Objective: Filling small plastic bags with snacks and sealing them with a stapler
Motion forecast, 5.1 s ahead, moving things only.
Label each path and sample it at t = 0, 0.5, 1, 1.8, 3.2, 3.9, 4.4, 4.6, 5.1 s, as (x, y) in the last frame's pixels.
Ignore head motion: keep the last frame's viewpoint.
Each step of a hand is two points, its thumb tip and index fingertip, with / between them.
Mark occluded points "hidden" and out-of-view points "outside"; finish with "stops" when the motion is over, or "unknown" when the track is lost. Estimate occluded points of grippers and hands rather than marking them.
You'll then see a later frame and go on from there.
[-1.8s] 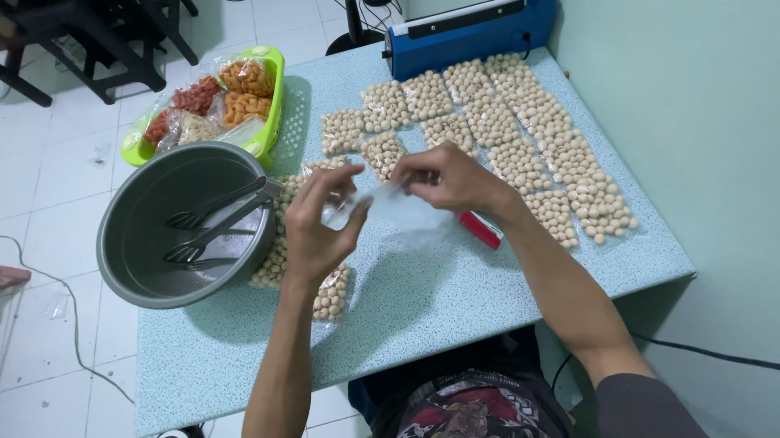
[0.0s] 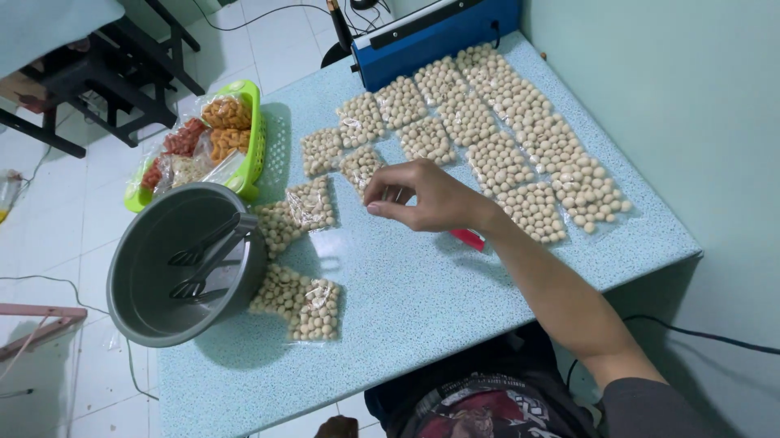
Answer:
small bag of round snacks: (314, 310) (314, 310) (314, 311) (389, 233) (381, 246) (373, 237) (373, 226) (365, 230) (376, 233)
right hand: (371, 210)/(366, 205) (369, 210)/(368, 212) (329, 329)/(311, 293) (382, 226)/(380, 207) (416, 178)/(410, 132) (362, 228)/(371, 228) (382, 216)/(385, 205) (382, 211)/(381, 205) (394, 199)/(387, 200)

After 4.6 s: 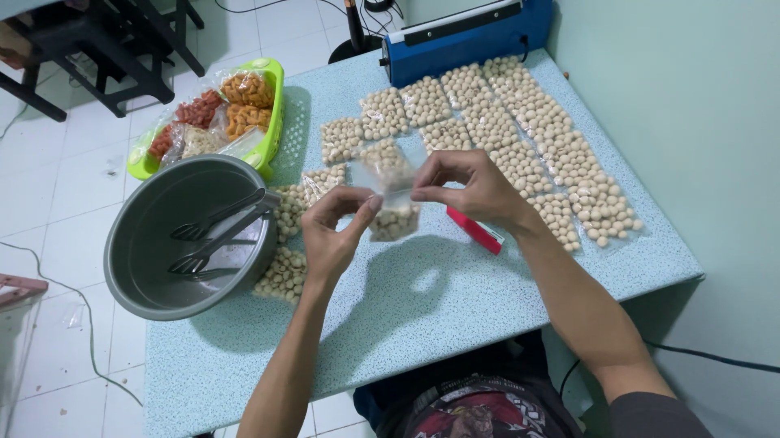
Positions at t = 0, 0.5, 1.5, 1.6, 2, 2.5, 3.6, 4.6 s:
small bag of round snacks: (392, 217) (403, 221) (398, 224) (405, 223) (411, 221) (406, 227) (410, 224) (410, 239)
left hand: (382, 203)/(376, 197) (376, 203)/(379, 185) (361, 207)/(374, 194) (359, 202)/(360, 168) (399, 216)/(392, 204) (384, 205)/(380, 199) (392, 205)/(387, 197) (375, 209)/(381, 198)
right hand: (412, 200)/(412, 193) (424, 189)/(419, 189) (411, 204)/(409, 201) (414, 202)/(414, 198) (418, 200)/(419, 195) (415, 203)/(411, 193) (411, 210)/(408, 204) (429, 188)/(422, 194)

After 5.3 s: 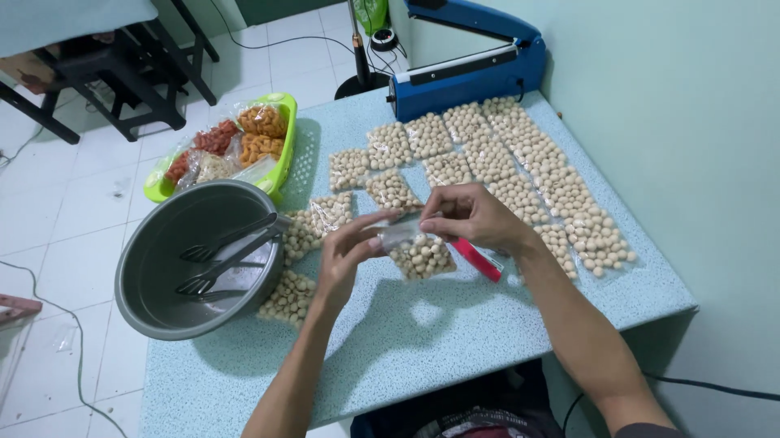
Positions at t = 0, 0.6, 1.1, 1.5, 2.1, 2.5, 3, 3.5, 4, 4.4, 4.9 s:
red stapler: (478, 259) (478, 259) (478, 259) (478, 259) (478, 259) (478, 259) (472, 249) (490, 179) (458, 211) (456, 214) (479, 217)
small bag of round snacks: (420, 253) (422, 258) (419, 264) (414, 257) (420, 248) (401, 253) (400, 250) (419, 264) (432, 272) (437, 275) (432, 271)
left hand: (379, 236)/(390, 211) (404, 238)/(403, 218) (398, 240)/(400, 226) (397, 248)/(410, 245) (414, 245)/(414, 226) (391, 236)/(392, 231) (389, 234)/(392, 230) (409, 250)/(412, 247) (429, 262)/(429, 258) (432, 264)/(434, 260) (423, 261)/(426, 257)
right hand: (424, 229)/(423, 226) (426, 229)/(421, 222) (434, 225)/(426, 226) (420, 237)/(417, 235) (422, 238)/(418, 236) (545, 122)/(519, 159) (462, 246)/(473, 225) (477, 190)/(473, 163) (429, 190)/(438, 203) (428, 186)/(441, 220) (450, 239)/(446, 227)

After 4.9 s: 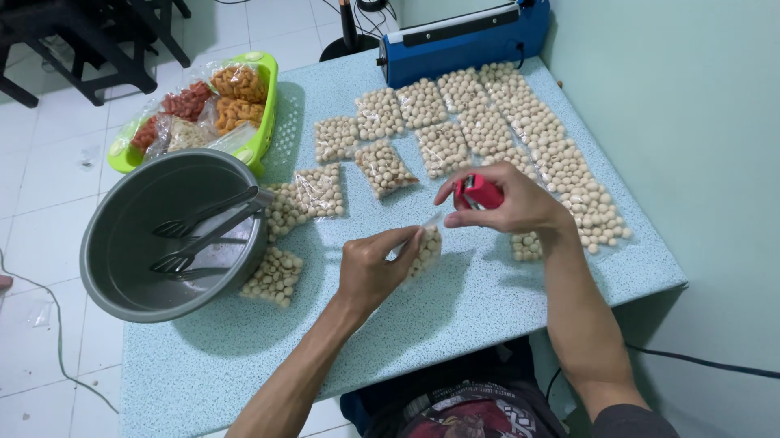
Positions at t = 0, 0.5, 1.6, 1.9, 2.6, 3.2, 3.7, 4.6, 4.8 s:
red stapler: (478, 193) (477, 174) (453, 191) (456, 200) (434, 278) stops
small bag of round snacks: (424, 249) (436, 233) (442, 243) (447, 253) (418, 221) (477, 152) (433, 202) (424, 224) (424, 224)
small bag of round snacks: (385, 168) (385, 168) (385, 168) (385, 168) (385, 168) (387, 175) (388, 221) (383, 236) (383, 236)
small bag of round snacks: (442, 148) (442, 148) (442, 148) (442, 148) (442, 148) (442, 148) (442, 148) (436, 158) (434, 165)
left hand: (415, 239)/(419, 235) (411, 230)/(414, 226) (428, 239)/(424, 230) (437, 244)/(433, 240) (383, 219)/(379, 212) (401, 212)/(395, 199) (393, 219)/(384, 190) (405, 219)/(402, 194) (403, 219)/(401, 196)
right hand: (445, 217)/(441, 204) (453, 186)/(452, 187) (434, 150)/(426, 189) (434, 157)/(430, 206) (433, 187)/(410, 187) (474, 148)/(479, 144) (435, 198)/(434, 185) (438, 150)/(428, 130) (424, 158)/(428, 132)

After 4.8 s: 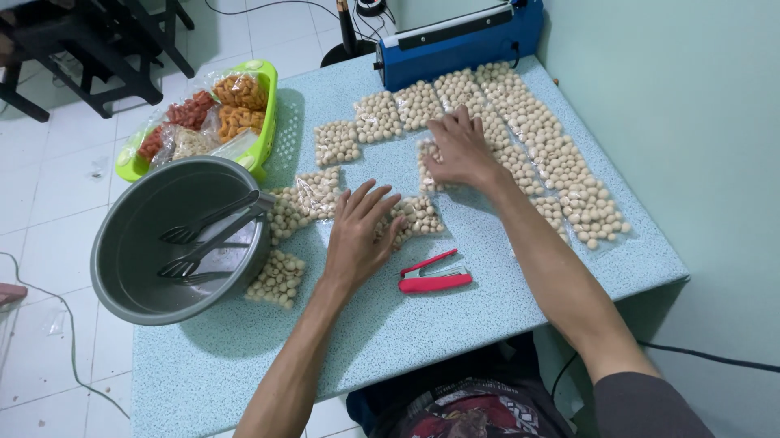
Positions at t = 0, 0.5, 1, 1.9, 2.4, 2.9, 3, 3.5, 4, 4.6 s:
small bag of round snacks: (433, 167) (440, 165) (390, 219) (384, 213) (387, 223) (387, 241) (389, 241) (383, 236) (387, 232) (399, 242)
left hand: (403, 220)/(401, 198) (400, 216)/(401, 192) (408, 224)/(400, 202) (374, 220)/(360, 168) (381, 207)/(382, 210) (380, 216)/(381, 212) (379, 215)/(381, 211) (369, 208)/(370, 209) (387, 222)/(379, 218) (410, 233)/(409, 226)
right hand: (424, 160)/(428, 135) (445, 153)/(440, 144) (405, 206)/(413, 115) (392, 196)/(389, 198) (394, 197)/(391, 195) (376, 236)/(379, 228) (377, 236)/(382, 228) (385, 230)/(391, 224) (393, 218)/(399, 217) (397, 217)/(400, 216)

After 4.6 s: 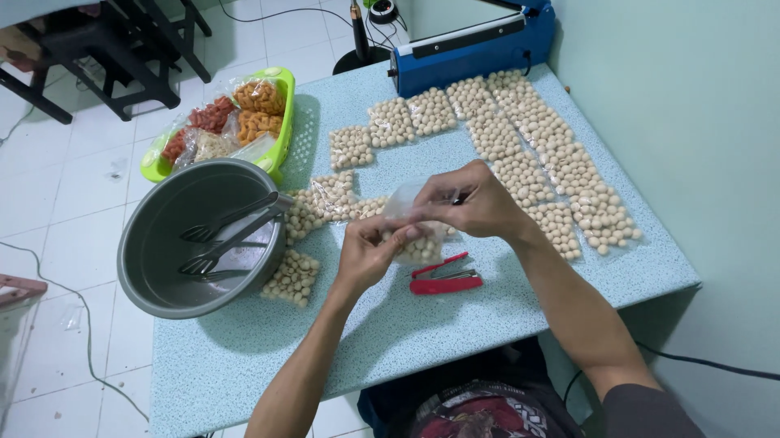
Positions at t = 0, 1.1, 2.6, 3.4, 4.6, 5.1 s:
small bag of round snacks: (414, 238) (387, 229) (392, 225) (402, 230) (391, 224) (410, 210)
left hand: (421, 232)/(421, 225) (393, 209)/(397, 216) (364, 193)/(370, 192) (385, 216)/(377, 193) (381, 205)/(373, 201) (355, 196)/(343, 180)
right hand: (410, 216)/(413, 215) (446, 161)/(464, 100) (418, 190)/(426, 143) (424, 198)/(411, 183) (387, 217)/(380, 200) (411, 192)/(402, 194)

